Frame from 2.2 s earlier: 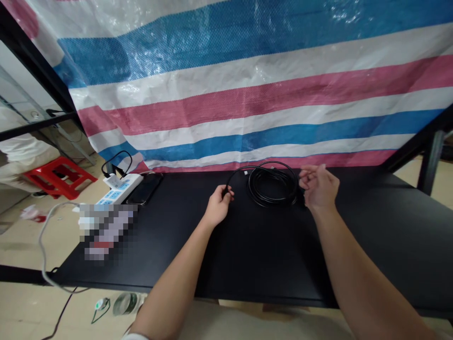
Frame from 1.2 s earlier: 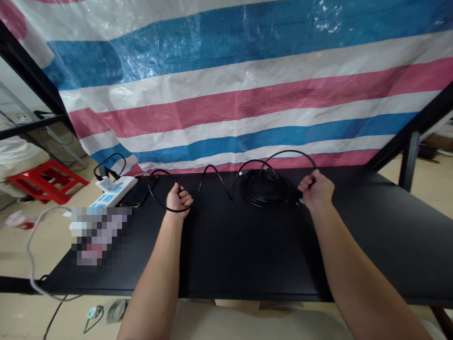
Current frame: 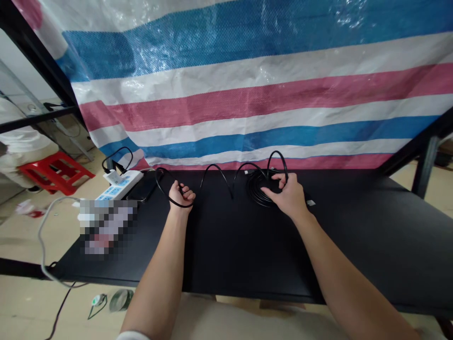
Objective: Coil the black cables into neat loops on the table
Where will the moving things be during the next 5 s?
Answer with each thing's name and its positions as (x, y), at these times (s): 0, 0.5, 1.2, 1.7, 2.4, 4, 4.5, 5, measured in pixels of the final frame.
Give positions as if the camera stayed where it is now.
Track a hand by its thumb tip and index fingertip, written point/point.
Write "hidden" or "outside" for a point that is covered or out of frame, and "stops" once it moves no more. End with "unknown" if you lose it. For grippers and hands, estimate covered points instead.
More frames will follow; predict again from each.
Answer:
black cable: (232, 178) (243, 170) (243, 178) (228, 187) (204, 185) (214, 183) stops
black cable: hidden hidden hidden (276, 188) (276, 188) hidden (264, 182) (249, 178)
left hand: (177, 181)/(180, 185) (201, 174)/(202, 184) (222, 185)/(220, 189) (211, 174)/(212, 187) (215, 198)/(208, 189) (233, 197)/(227, 179) (218, 182)/(217, 190) (189, 172)/(193, 186)
right hand: (260, 188)/(277, 181) (248, 190)/(267, 179) (246, 187)/(264, 193) (243, 178)/(249, 193) (227, 184)/(230, 178) unknown

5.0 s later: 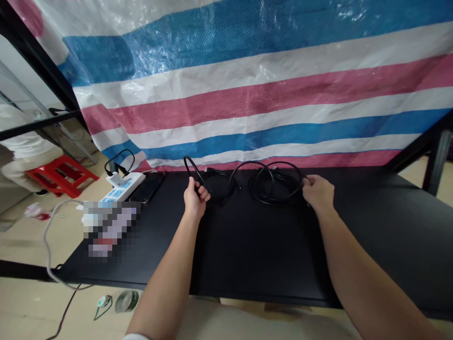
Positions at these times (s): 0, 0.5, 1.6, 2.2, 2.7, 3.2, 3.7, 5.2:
black cable: (251, 178) (257, 175) (257, 167) (251, 171) (257, 174) (250, 182) (209, 178) (215, 185)
left hand: (190, 173)/(195, 187) (174, 176)/(181, 186) (194, 175)/(195, 184) (213, 178)/(210, 189) (196, 175)/(200, 187) (240, 194)/(239, 197) (197, 184)/(192, 179) (222, 198)/(227, 191)
right hand: (302, 178)/(302, 180) (343, 157)/(330, 168) (276, 170)/(295, 173) (283, 163)/(281, 179) (261, 181)/(273, 187) (272, 167)/(272, 189) (226, 178)/(228, 181) (291, 185)/(293, 187)

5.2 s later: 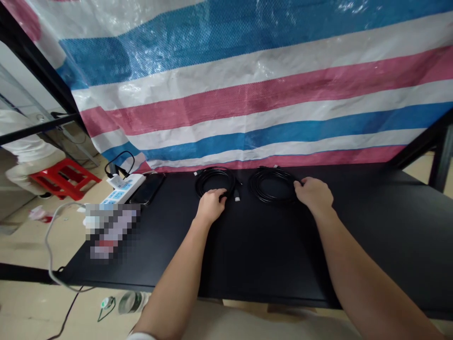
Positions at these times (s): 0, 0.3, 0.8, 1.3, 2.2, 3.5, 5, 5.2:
black cable: (273, 185) (276, 182) (266, 179) (256, 175) (262, 169) (257, 167) (257, 184) (253, 185)
left hand: (223, 197)/(227, 191) (224, 198)/(228, 193) (242, 199)/(240, 183) (204, 172)/(206, 186) (183, 182)/(183, 180) (193, 178)/(195, 179) (232, 185)/(226, 199) (241, 194)/(241, 204)
right hand: (293, 183)/(295, 185) (295, 172)/(297, 173) (282, 174)/(284, 172) (322, 161)/(314, 168) (355, 158)/(347, 166) (269, 180)/(293, 173) (276, 171)/(288, 190) (273, 171)/(280, 193)

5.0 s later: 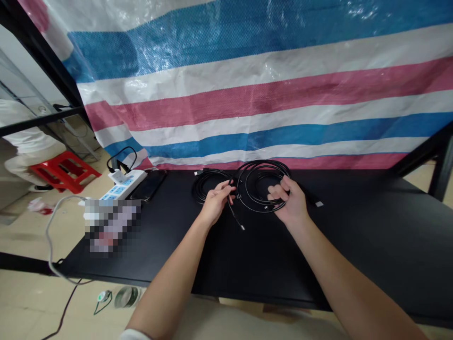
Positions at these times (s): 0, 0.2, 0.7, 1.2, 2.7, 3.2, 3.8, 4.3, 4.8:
black cable: (260, 185) (256, 186) (217, 178) (208, 183) (218, 183) stops
black cable: (277, 189) (277, 189) (277, 189) (277, 189) (277, 189) (277, 189) (268, 182) (263, 182) (253, 184)
left hand: (234, 185)/(228, 199) (244, 194)/(243, 204) (202, 178)/(196, 171) (200, 185)/(191, 177) (223, 192)/(225, 187) (227, 197)/(229, 195) (231, 191)/(223, 169) (226, 188)/(229, 191) (211, 172)/(212, 188)
right hand: (279, 173)/(290, 193) (276, 173)/(282, 195) (231, 172)/(233, 179) (224, 177)/(228, 174) (291, 187)/(296, 188) (295, 189)/(298, 190) (273, 182)/(269, 181) (309, 171)/(288, 174) (297, 191)/(298, 188)

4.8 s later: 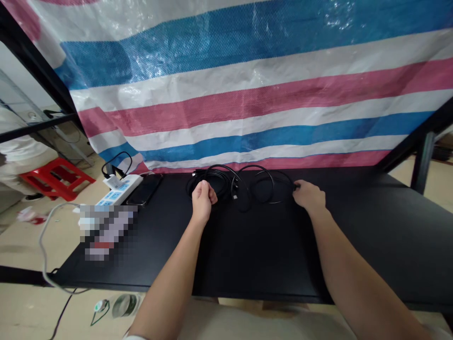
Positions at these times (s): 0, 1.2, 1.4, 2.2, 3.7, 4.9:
black cable: (248, 184) (244, 179) (244, 173) (250, 193) (211, 186) (263, 182)
left hand: (207, 174)/(208, 190) (184, 175)/(187, 186) (189, 174)/(191, 186) unknown
right hand: (290, 190)/(291, 187) (279, 169)/(291, 176) (293, 162)/(293, 177) (282, 179)/(272, 193) (208, 205)/(213, 194) (291, 178)/(288, 177)

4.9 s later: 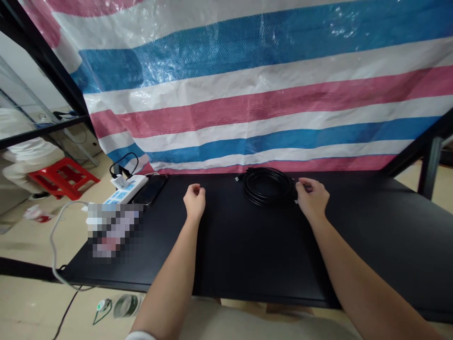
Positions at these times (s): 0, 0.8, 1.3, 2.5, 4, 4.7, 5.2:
black cable: (268, 185) (265, 181) hidden (255, 183) (253, 172) (255, 174) (258, 183)
left hand: (201, 189)/(201, 187) (234, 196)/(228, 186) unknown
right hand: (296, 182)/(293, 181) (285, 183)/(283, 181) (305, 176)/(298, 178) (293, 189)/(290, 188) (288, 180)/(320, 177) (267, 183)/(285, 182) (309, 170)/(287, 191)

